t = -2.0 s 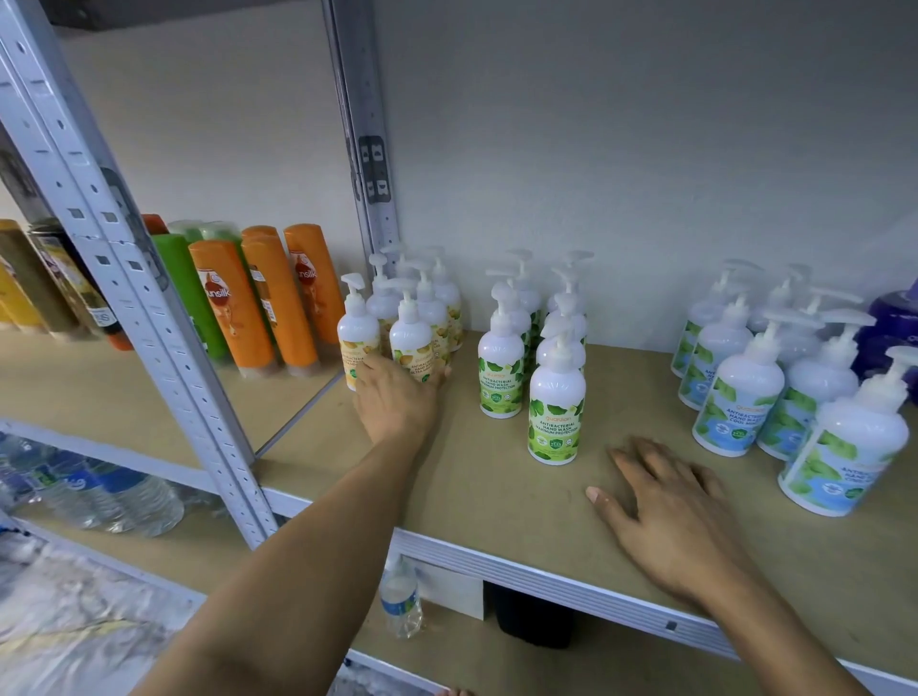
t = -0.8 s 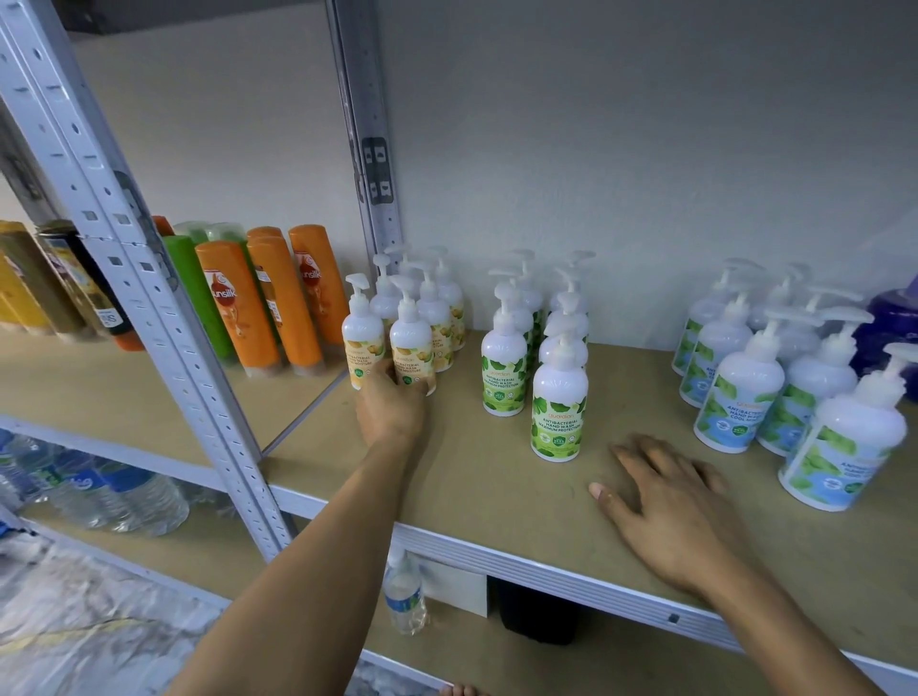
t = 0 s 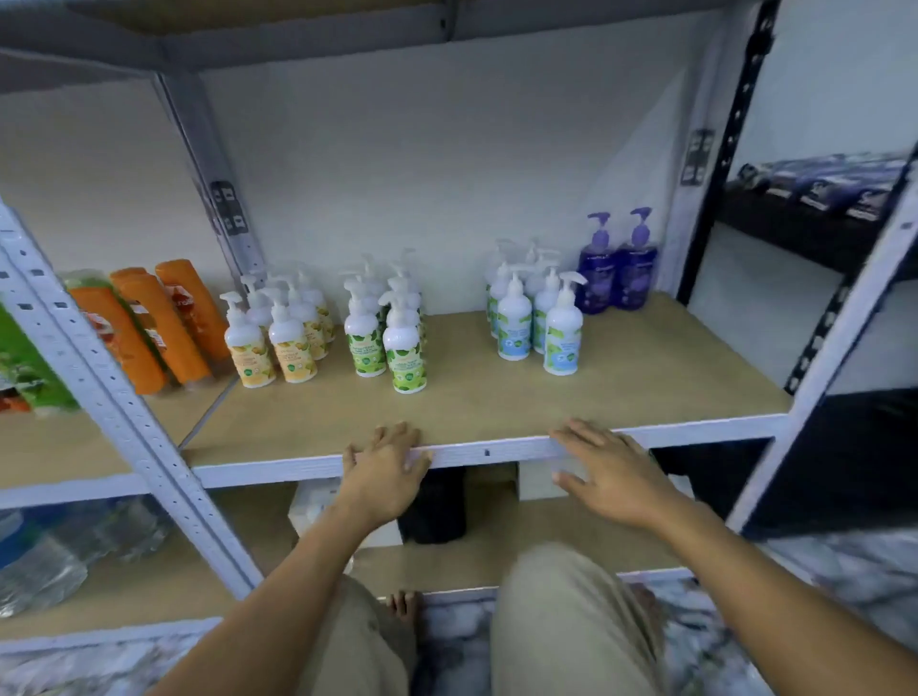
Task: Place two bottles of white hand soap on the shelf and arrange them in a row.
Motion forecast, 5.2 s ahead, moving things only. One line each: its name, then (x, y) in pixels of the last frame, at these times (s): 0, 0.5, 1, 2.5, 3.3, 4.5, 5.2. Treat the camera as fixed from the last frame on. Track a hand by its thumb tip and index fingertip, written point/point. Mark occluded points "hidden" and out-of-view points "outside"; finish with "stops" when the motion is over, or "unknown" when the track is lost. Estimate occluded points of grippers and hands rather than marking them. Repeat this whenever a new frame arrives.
white pump soap bottle with green label: hidden outside outside (730, 509) (477, 372) (457, 365) (457, 365)
white pump soap bottle with blue label: hidden outside outside (863, 572) (538, 362) stops
left hand: (427, 448)/(420, 429) outside/(874, 694) outside (705, 442)/(725, 447) (470, 322)/(483, 317) (473, 390)/(454, 361) (544, 396)/(534, 361)
right hand: (553, 469)/(551, 427) outside outside (827, 501)/(821, 507) (536, 306)/(545, 310) (520, 398)/(537, 376) (572, 386)/(581, 356)

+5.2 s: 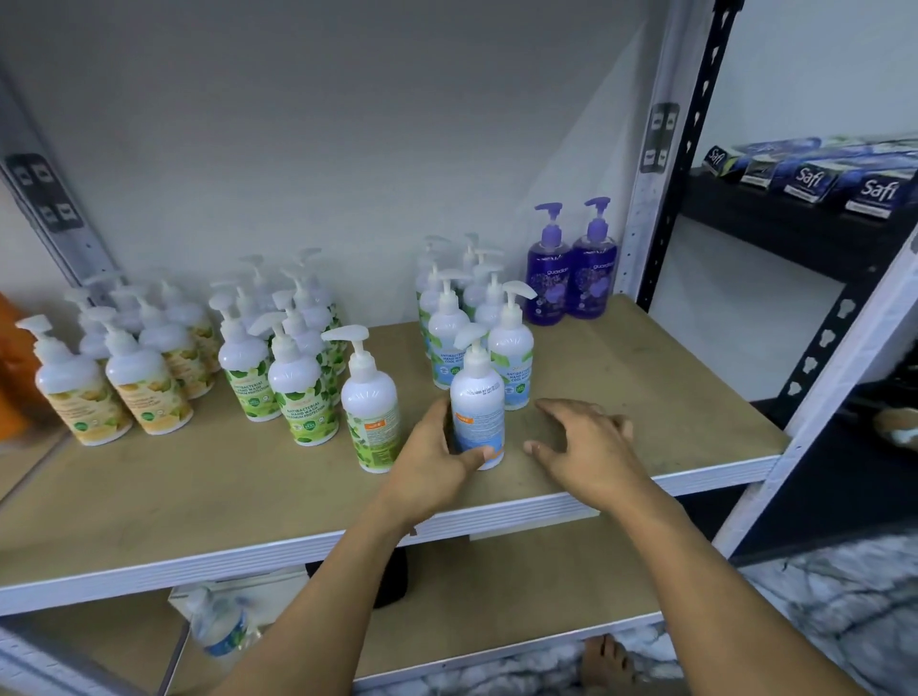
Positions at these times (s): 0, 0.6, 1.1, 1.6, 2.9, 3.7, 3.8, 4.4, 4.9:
white pump soap bottle with green label: (372, 416) (372, 416) (372, 416) (372, 416) (372, 416) (372, 416) (372, 416) (358, 420) (265, 446)
white pump soap bottle with blue label: (478, 410) (456, 368) stops
left hand: (489, 453)/(475, 404) (479, 397)/(447, 376) (490, 405)/(455, 386) (485, 406)/(447, 379) (486, 401)/(445, 381) (412, 480)/(426, 464) (350, 489)/(367, 478) (329, 478)/(310, 435) (290, 466)/(277, 426)
right hand: (526, 436)/(536, 392) (544, 421)/(559, 396) (541, 422)/(557, 396) (541, 421)/(556, 395) (541, 421)/(557, 395) (483, 450)/(489, 411) (450, 461)/(456, 415) (373, 462)/(380, 420) (328, 471)/(340, 420)

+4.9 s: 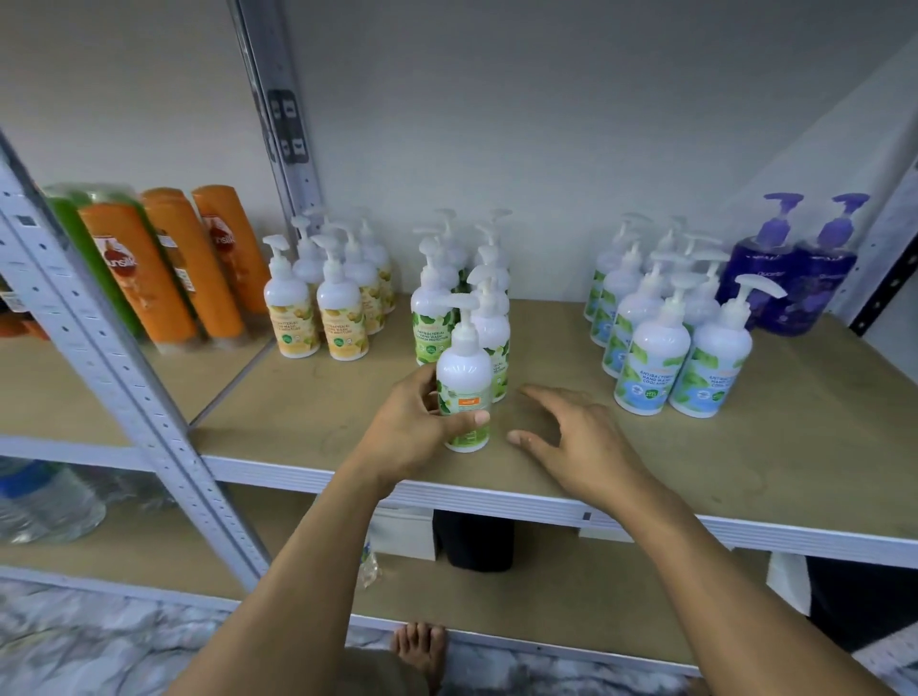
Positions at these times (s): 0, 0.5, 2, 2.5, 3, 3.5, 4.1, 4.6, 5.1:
white pump soap bottle with green label: (465, 393) (425, 355) (428, 352) stops
left hand: (485, 418)/(472, 376) (449, 369)/(426, 339) (451, 388)/(413, 353) (447, 389)/(414, 355) (446, 403)/(403, 368) (451, 445)/(426, 413) outside outside unknown
right hand: (512, 432)/(524, 385) (520, 424)/(528, 392) (521, 426)/(526, 395) (521, 425)/(526, 396) (523, 423)/(540, 390) (548, 455)/(558, 418) outside unknown

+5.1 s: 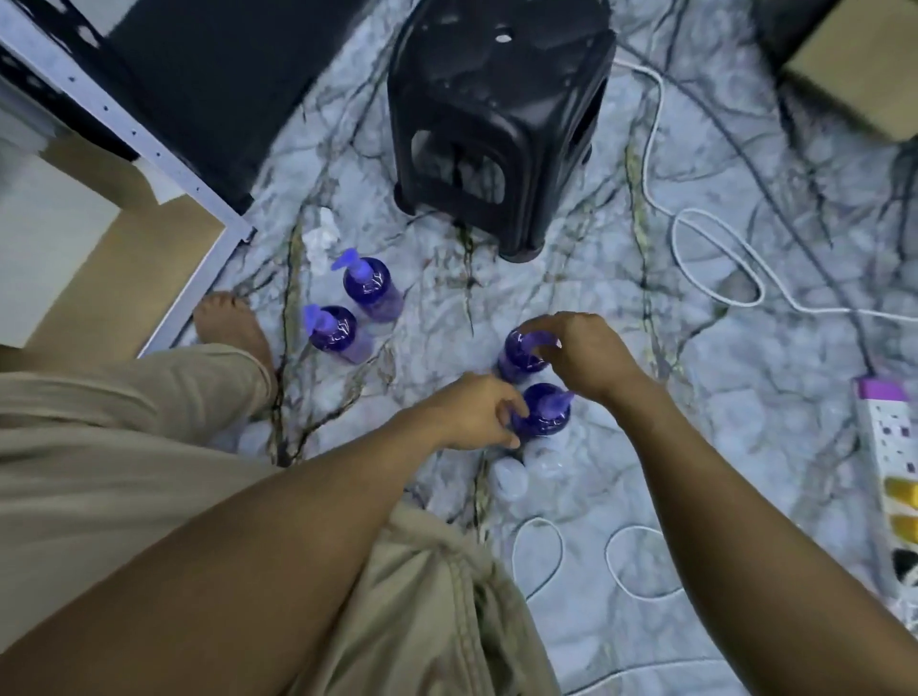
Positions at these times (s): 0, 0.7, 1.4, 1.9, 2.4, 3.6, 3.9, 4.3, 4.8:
white pump soap bottle with yellow label: (508, 478) (498, 451) (493, 452) (406, 385) outside outside outside outside outside
white pump soap bottle with yellow label: (545, 459) (545, 459) (545, 459) (482, 439) outside outside outside outside outside
left hand: (517, 445)/(524, 417) (497, 440)/(509, 435) (480, 457)/(502, 451) (402, 397)/(401, 377) outside unknown
right hand: (546, 349)/(520, 337) (547, 353)/(532, 338) (533, 489)/(538, 450) (476, 429)/(488, 432) outside unknown

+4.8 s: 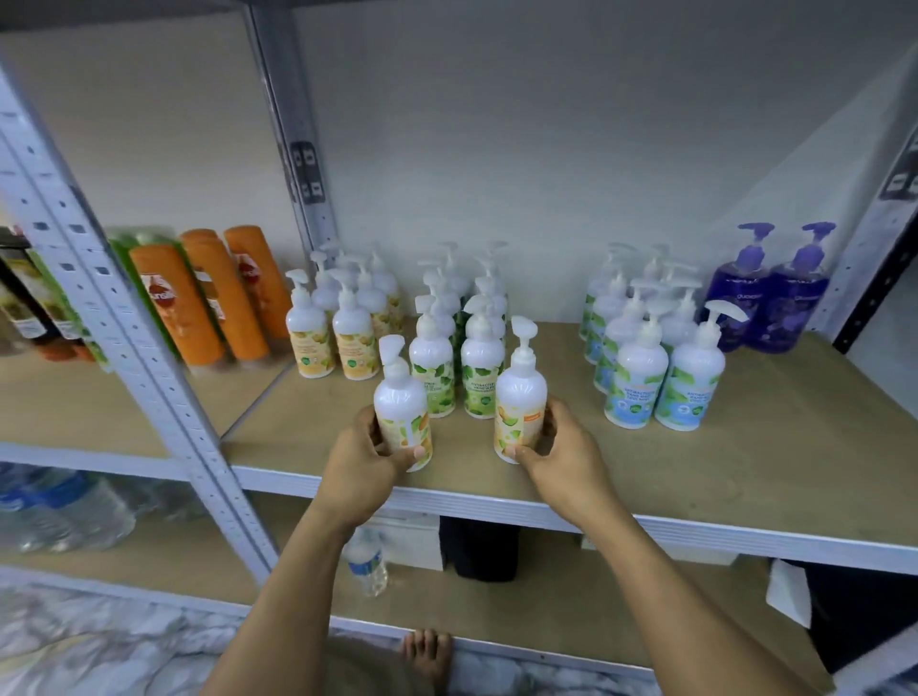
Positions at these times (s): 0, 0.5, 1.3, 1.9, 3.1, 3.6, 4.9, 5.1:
white pump soap bottle with yellow label: (403, 416) (378, 406) (302, 377) (288, 358) (290, 353) (289, 355) (280, 356) (280, 356)
left hand: (422, 450)/(402, 412) (398, 436)/(379, 401) (322, 398)/(295, 371) (318, 376)/(270, 352) (318, 378)/(270, 358) (318, 375)/(273, 370) (306, 382)/(279, 368) (306, 383)/(279, 368)
right hand: (510, 452)/(528, 401) (495, 433)/(517, 412) (414, 472)/(411, 440) stops

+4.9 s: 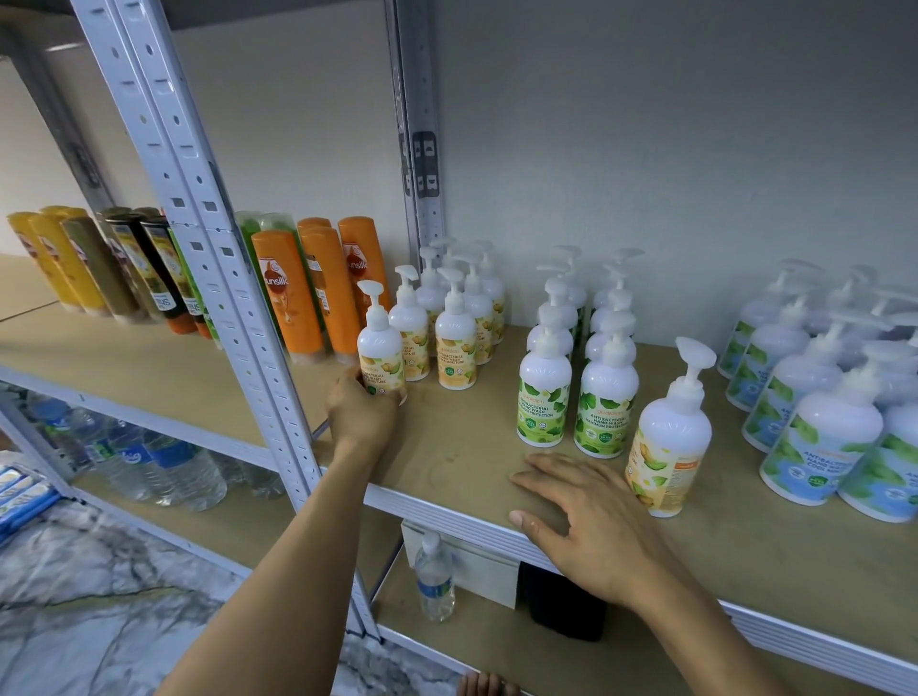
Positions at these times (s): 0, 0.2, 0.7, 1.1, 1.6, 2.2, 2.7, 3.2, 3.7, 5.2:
white pump soap bottle with yellow label: (668, 452) (668, 452) (668, 452) (668, 452) (586, 465) (510, 451) (450, 393) (442, 382) (440, 371) (433, 374)
left hand: (401, 386)/(375, 367) (401, 387)/(376, 367) (408, 445)/(385, 430) (417, 488)/(407, 454) (538, 493)/(519, 440) (514, 476)/(509, 423) (463, 407)/(446, 369) (458, 410)/(439, 372) (451, 400)/(437, 376) (388, 399)/(382, 383)
right hand: (518, 510)/(511, 465) (521, 510)/(510, 465) (540, 509)/(539, 464) (667, 486)/(721, 458) (569, 512)/(605, 449) (530, 501)/(540, 435) (552, 506)/(547, 467) stops

